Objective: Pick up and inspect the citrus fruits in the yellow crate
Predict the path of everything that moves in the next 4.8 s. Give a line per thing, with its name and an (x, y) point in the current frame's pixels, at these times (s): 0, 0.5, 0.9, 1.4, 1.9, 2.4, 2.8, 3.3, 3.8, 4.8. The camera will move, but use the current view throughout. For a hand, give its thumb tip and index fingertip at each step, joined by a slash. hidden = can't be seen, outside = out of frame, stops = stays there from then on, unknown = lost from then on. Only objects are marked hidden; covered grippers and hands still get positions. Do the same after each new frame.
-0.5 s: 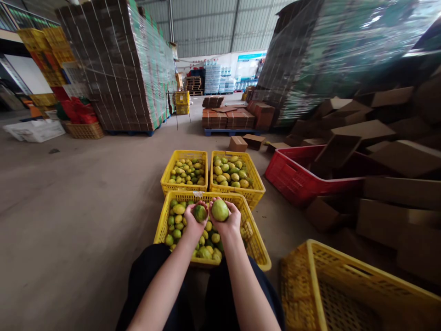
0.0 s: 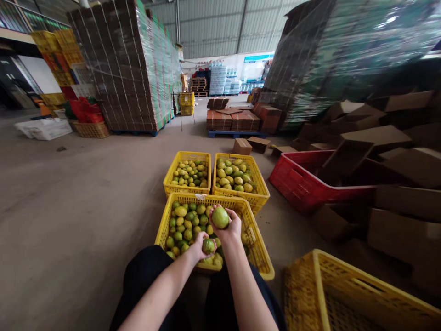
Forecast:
small dark green citrus: (209, 246) (197, 175) hidden hidden hidden hidden hidden hidden hidden hidden
large pale green citrus: (220, 218) (227, 219) (211, 218) hidden hidden hidden hidden hidden hidden hidden
large round yellow-green citrus: (181, 211) (181, 211) (181, 211) (181, 211) (181, 211) (181, 211) (181, 211) (181, 211) (181, 211) (182, 221)
smaller oval yellow-green citrus: hidden hidden hidden hidden hidden hidden hidden (231, 237) (245, 253) (247, 250)
left hand: (209, 234)/(206, 232) (192, 173)/(194, 175) (174, 232)/(175, 235) (173, 240)/(178, 241) (172, 238)/(176, 240) (171, 240)/(175, 241) (171, 240)/(174, 242) (171, 241)/(174, 242) (172, 226)/(178, 218) (186, 223)/(178, 219)
right hand: (224, 210)/(223, 205) (230, 212)/(226, 205) (213, 210)/(209, 209) unknown

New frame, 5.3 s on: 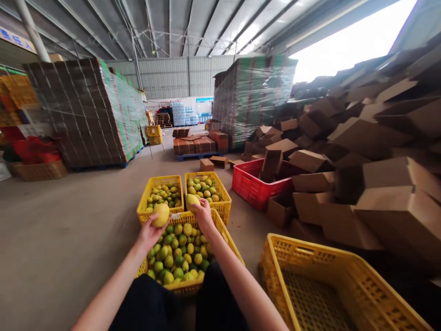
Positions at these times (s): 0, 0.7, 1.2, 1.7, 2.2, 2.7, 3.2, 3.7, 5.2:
large round yellow-green citrus: (161, 215) (171, 224) (159, 227) (162, 226) (166, 225) (162, 221) (167, 217) (163, 218) (162, 220)
smaller oval yellow-green citrus: (192, 201) (184, 214) (182, 218) (176, 221) (179, 220) (184, 215) (185, 220) (185, 214) (184, 220)
left hand: (158, 214)/(160, 207) (166, 217)/(171, 216) (152, 217)/(159, 215) (156, 217)/(163, 216) (161, 216)/(165, 216) (151, 214)/(158, 210) (158, 214)/(163, 211) stops
right hand: (192, 203)/(198, 201) (181, 209)/(182, 208) (178, 210)/(181, 210) (179, 210)/(175, 213) (182, 210)/(176, 214) (190, 206)/(184, 207) (186, 211)/(185, 213) (188, 204)/(183, 206) (185, 214)/(180, 211)

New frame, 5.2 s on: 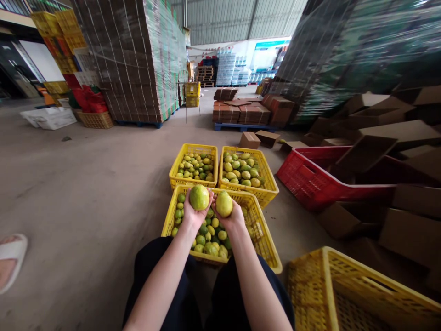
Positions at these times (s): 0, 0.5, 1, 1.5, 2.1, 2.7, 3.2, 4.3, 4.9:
large round yellow-green citrus: (199, 198) (200, 198) (202, 196) (199, 197) (205, 199) (203, 199) (205, 199) (210, 207) (210, 210)
smaller oval yellow-green citrus: (224, 204) (226, 205) (226, 205) (225, 206) (227, 204) (226, 205) (226, 206) (228, 201) (211, 192)
left hand: (192, 189)/(202, 186) (193, 187)/(202, 188) (195, 189)/(198, 184) (192, 190)/(206, 189) (199, 192)/(206, 187) (197, 189)/(209, 190) (199, 192)/(206, 187) (204, 194)/(213, 189) (205, 196)/(208, 198)
right hand: (225, 198)/(220, 193) (229, 195)/(224, 194) (229, 194)/(226, 195) (227, 199)/(223, 196) (229, 198)/(227, 195) (228, 195)/(224, 195) (229, 199)/(225, 196) (231, 192)/(230, 192) (204, 207)/(207, 197)

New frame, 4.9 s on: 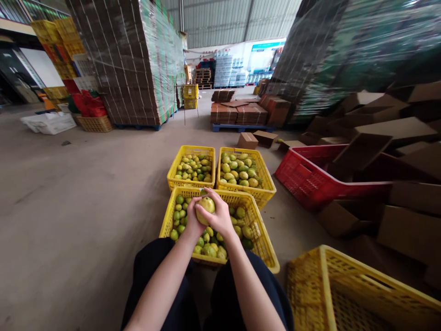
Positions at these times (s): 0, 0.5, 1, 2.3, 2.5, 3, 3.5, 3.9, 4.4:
large round yellow-green citrus: (205, 211) (207, 212) (198, 208) (218, 204) (215, 205) (218, 205) (219, 203) stops
smaller oval yellow-green citrus: (205, 193) (201, 195) (200, 194) (201, 200) stops
left hand: (200, 197)/(203, 199) (196, 194)/(203, 196) (191, 195)/(198, 191) (192, 190)/(203, 192) (190, 191)/(202, 194) (192, 195)/(199, 194) (197, 192)/(202, 193) (195, 190)/(205, 195) (193, 190)/(202, 194)
right hand: (199, 208)/(201, 198) (199, 208)/(203, 200) (193, 211)/(194, 196) (228, 193)/(218, 194) (224, 194)/(216, 195) (227, 194)/(223, 195) (222, 192)/(221, 193) (227, 194)/(222, 196) (227, 195)/(222, 195)

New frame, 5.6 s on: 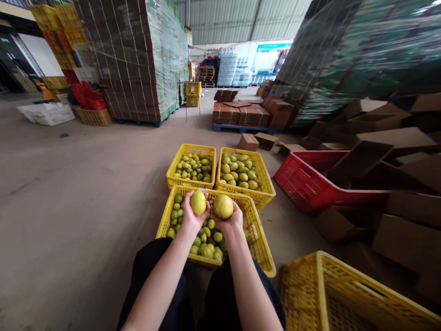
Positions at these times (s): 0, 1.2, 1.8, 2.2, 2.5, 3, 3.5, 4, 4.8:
large round yellow-green citrus: (223, 207) (224, 207) (224, 205) (234, 209) (232, 211) stops
smaller oval yellow-green citrus: (198, 202) (202, 202) (194, 202) (189, 204) (189, 206) (193, 206) (194, 205) stops
left hand: (195, 191)/(201, 192) (197, 193)/(203, 189) (190, 190)/(194, 192) (185, 194)/(192, 191) (183, 195)/(189, 193) (189, 193)/(193, 194) (190, 194)/(195, 194) stops
right hand: (228, 200)/(221, 196) (229, 199)/(225, 198) (229, 196)/(228, 197) (239, 201)/(229, 198) (239, 204)/(231, 201) (235, 205)/(230, 202) (234, 207)/(225, 202) (233, 201)/(231, 201) (234, 207)/(224, 201)

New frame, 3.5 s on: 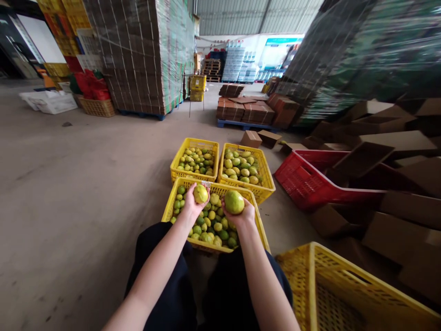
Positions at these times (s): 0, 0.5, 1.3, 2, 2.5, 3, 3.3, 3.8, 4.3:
large round yellow-green citrus: (234, 202) (232, 200) (235, 200) (230, 201) (230, 201) (229, 201) (226, 200) stops
right hand: (238, 197)/(230, 192) (238, 192)/(235, 192) (238, 197)/(228, 192) (234, 194)/(230, 193) (234, 190)/(227, 191) (234, 190)/(230, 192) (230, 191)/(226, 190) (234, 193)/(228, 190) (227, 192)/(228, 191)

